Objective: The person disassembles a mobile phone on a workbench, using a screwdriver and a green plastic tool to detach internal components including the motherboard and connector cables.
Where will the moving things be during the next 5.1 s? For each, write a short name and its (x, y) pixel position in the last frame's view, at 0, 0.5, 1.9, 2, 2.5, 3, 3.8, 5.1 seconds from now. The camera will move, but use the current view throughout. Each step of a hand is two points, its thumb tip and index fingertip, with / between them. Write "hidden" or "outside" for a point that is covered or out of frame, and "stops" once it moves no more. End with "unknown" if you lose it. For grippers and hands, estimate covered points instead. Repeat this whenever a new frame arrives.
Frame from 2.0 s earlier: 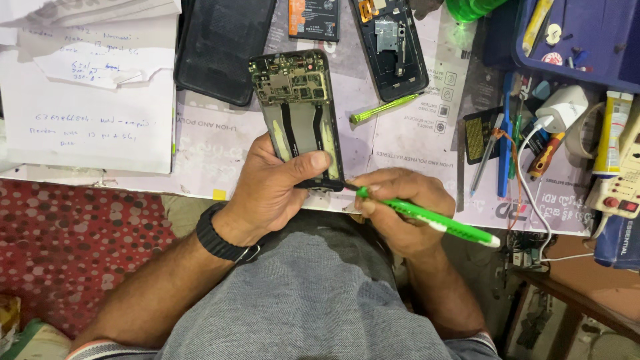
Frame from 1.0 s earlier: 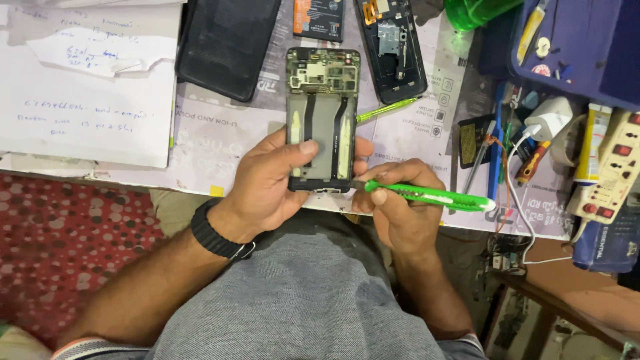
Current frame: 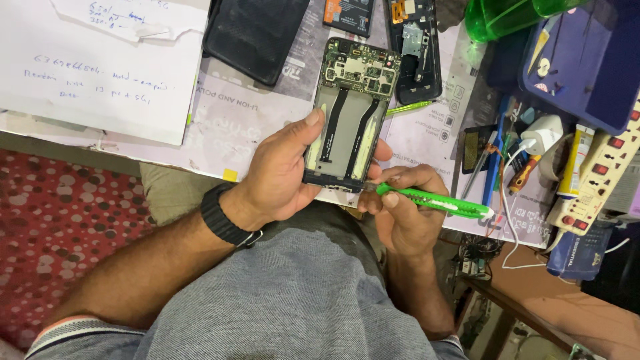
opened phone chassis: (350, 114) (333, 107) (334, 113) (335, 113) (331, 110) (330, 109) (326, 100) (329, 103)
green utility knife: (432, 201) (462, 216) (415, 151) stops
yellow-green screwdriver: (405, 108) (405, 108) (432, 217) (414, 215) (387, 201) (366, 225) (336, 205) (332, 189)
black phone speaker cover: (333, 181) (323, 176) (308, 180) (309, 179) (307, 177) (310, 175) (311, 166) (313, 168)
left hand: (313, 106)/(370, 128) (301, 101)/(358, 117) (302, 104)/(352, 119) (303, 105)/(352, 118) (299, 104)/(348, 118) (305, 106)/(344, 125) (300, 102)/(336, 118) (303, 102)/(339, 118)
right hand: (392, 194)/(396, 183) (410, 198)/(416, 186) (454, 215)/(489, 198) (432, 220)/(473, 203) (400, 207)/(432, 199) (389, 225)/(349, 201) (333, 219)/(340, 215) (357, 209)/(360, 208)

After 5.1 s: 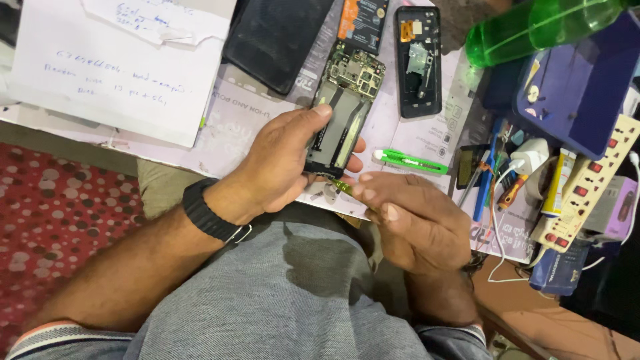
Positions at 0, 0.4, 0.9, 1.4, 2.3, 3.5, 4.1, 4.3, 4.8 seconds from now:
yellow-green screwdriver: (348, 189) (374, 202) (361, 196) (371, 204) (368, 200) (378, 203) (378, 204) (362, 190) (363, 193)
left hand: (321, 107)/(351, 125) (323, 107)/(353, 130) (323, 107)/(354, 130) (322, 107)/(353, 129) (322, 108)/(353, 129) (334, 104)/(362, 124) (322, 109)/(353, 130) (322, 106)/(354, 126) (318, 105)/(350, 126)
right hand: (372, 209)/(379, 207) (374, 214)/(388, 206) (375, 212)/(385, 209) (369, 218)/(381, 213) (376, 218)/(387, 213) (388, 221)/(395, 219) (382, 218)/(390, 211) (387, 208)/(391, 207) (380, 211)/(389, 207)

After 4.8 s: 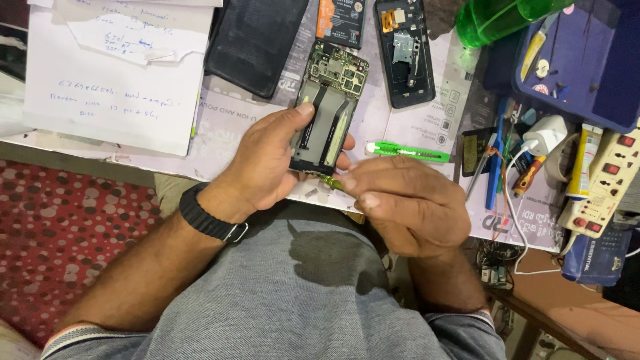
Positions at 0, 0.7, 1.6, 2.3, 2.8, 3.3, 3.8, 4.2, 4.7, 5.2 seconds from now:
green utility knife: (409, 152) (409, 152) (409, 152) (409, 152) (409, 152) (409, 152) (409, 152) (409, 148) (444, 227) (423, 230)
yellow-green screwdriver: (339, 186) (349, 192) (336, 182) (363, 183) (341, 192) (398, 176) (419, 128) (447, 116) stops
left hand: (301, 102)/(338, 119) (301, 101)/(337, 119) (300, 102)/(337, 120) (300, 103)/(338, 119) (302, 107)/(338, 119) (299, 105)/(336, 119) (296, 106)/(336, 120) (296, 106)/(336, 118) (311, 118)/(335, 119) (311, 122)/(329, 122)
right hand: (360, 203)/(364, 198) (360, 204)/(363, 201) (361, 199)/(365, 197) (378, 182)/(390, 178) (324, 187)/(329, 165) (370, 171)/(374, 163) (418, 137)/(421, 122) (417, 158)/(408, 141) (403, 224)/(416, 213) (381, 225)/(380, 202)

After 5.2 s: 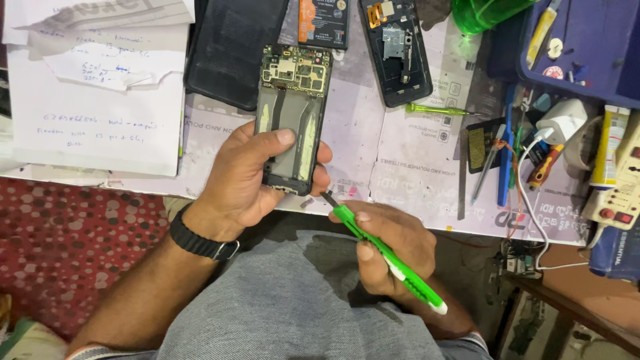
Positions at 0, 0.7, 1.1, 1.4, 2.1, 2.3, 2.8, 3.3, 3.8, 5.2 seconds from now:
green utility knife: (389, 257) (385, 258) (378, 259) (369, 261) (371, 257) (370, 263) (379, 246) (384, 215) (386, 218) (383, 130)
black phone speaker cover: (286, 184) (291, 185) (291, 179) (291, 178) (291, 179) (290, 184) (289, 187) (298, 185) stops
left hand: (285, 131)/(307, 129) (286, 130)/(311, 130) (279, 129)/(312, 121) (279, 131)/(312, 120) (280, 130)/(312, 121) (284, 129)/(309, 129) (288, 133)/(308, 132) (299, 145)/(317, 131) (301, 162)/(316, 129) (298, 164)/(313, 130)
right hand: (365, 237)/(363, 213) (364, 238)/(350, 205) (351, 229)/(348, 209) (338, 219)/(351, 207) (342, 215)/(353, 202) (338, 227)/(347, 211) (339, 225)/(345, 204) (357, 206)/(354, 186) (355, 203)/(355, 185) (312, 199)/(317, 173)

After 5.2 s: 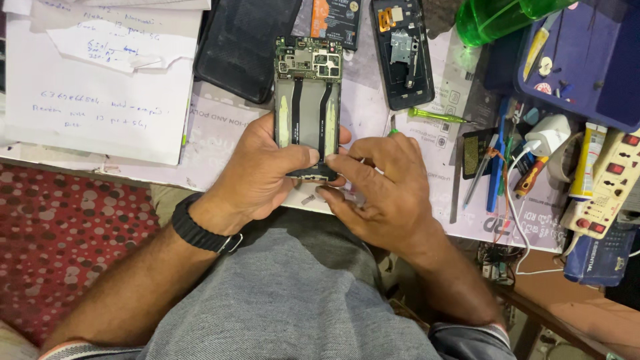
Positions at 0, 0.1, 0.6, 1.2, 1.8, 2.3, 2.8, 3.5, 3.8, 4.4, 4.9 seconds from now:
opened phone chassis: (308, 109) (307, 109) (309, 106) (308, 106) (309, 106) (319, 119) (321, 126) (316, 135) stops
black phone speaker cover: (312, 173) (311, 173) (309, 168) (313, 167) (319, 161) (323, 165) (325, 168) (327, 157) (345, 141) (376, 121) (362, 118)
left hand: (314, 153)/(330, 121) (314, 153)/(330, 123) (284, 102)/(330, 118) (277, 98)/(331, 112) (280, 100)/(331, 111) (303, 114)/(334, 136) (313, 131)/(307, 144) (295, 126)/(285, 130) (295, 130)/(302, 119) (295, 122)/(304, 111) (329, 120)/(338, 100)
right hand: (324, 188)/(335, 161) (322, 186)/(331, 158) (326, 180)/(335, 157) (332, 183)/(339, 154) (334, 179)/(343, 154) (340, 183)/(347, 161) (340, 183)/(350, 165) (344, 171)/(348, 156) (361, 160)/(361, 145) (393, 143)/(390, 128) (377, 141)/(384, 121)

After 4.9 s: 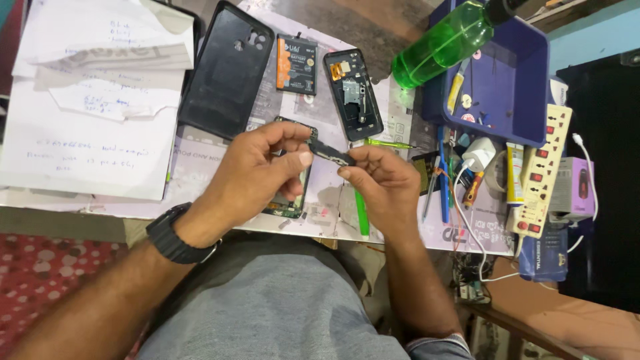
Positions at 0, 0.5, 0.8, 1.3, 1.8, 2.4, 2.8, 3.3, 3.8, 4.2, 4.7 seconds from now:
green utility knife: (361, 205) (361, 205) (361, 205) (361, 205) (361, 205) (361, 205) (361, 205) (361, 205) (355, 172) (374, 187) (368, 166)
black phone speaker cover: (331, 153) (319, 155) (317, 148) (362, 168) (259, 135) (258, 148) (277, 164) (278, 162) (279, 158) (278, 159) (289, 174)
left hand: (303, 156)/(310, 140) (304, 155)/(308, 149) (303, 149)/(306, 149) (339, 185)/(349, 172) (242, 150)/(240, 140) (245, 160)/(241, 149) (263, 169)/(257, 159) (263, 168)/(257, 157) (264, 159)/(260, 151) (260, 159)/(258, 146) (271, 175)/(270, 159)
right hand: (346, 171)/(350, 154) (333, 168)/(337, 153) (383, 137)/(338, 127) (413, 139)/(348, 100) (442, 146)/(365, 90) (458, 94)/(395, 62) (447, 94)/(388, 59) (453, 90)/(390, 47) (352, 194)/(362, 176) (376, 210)/(381, 192) (312, 204)/(320, 174)

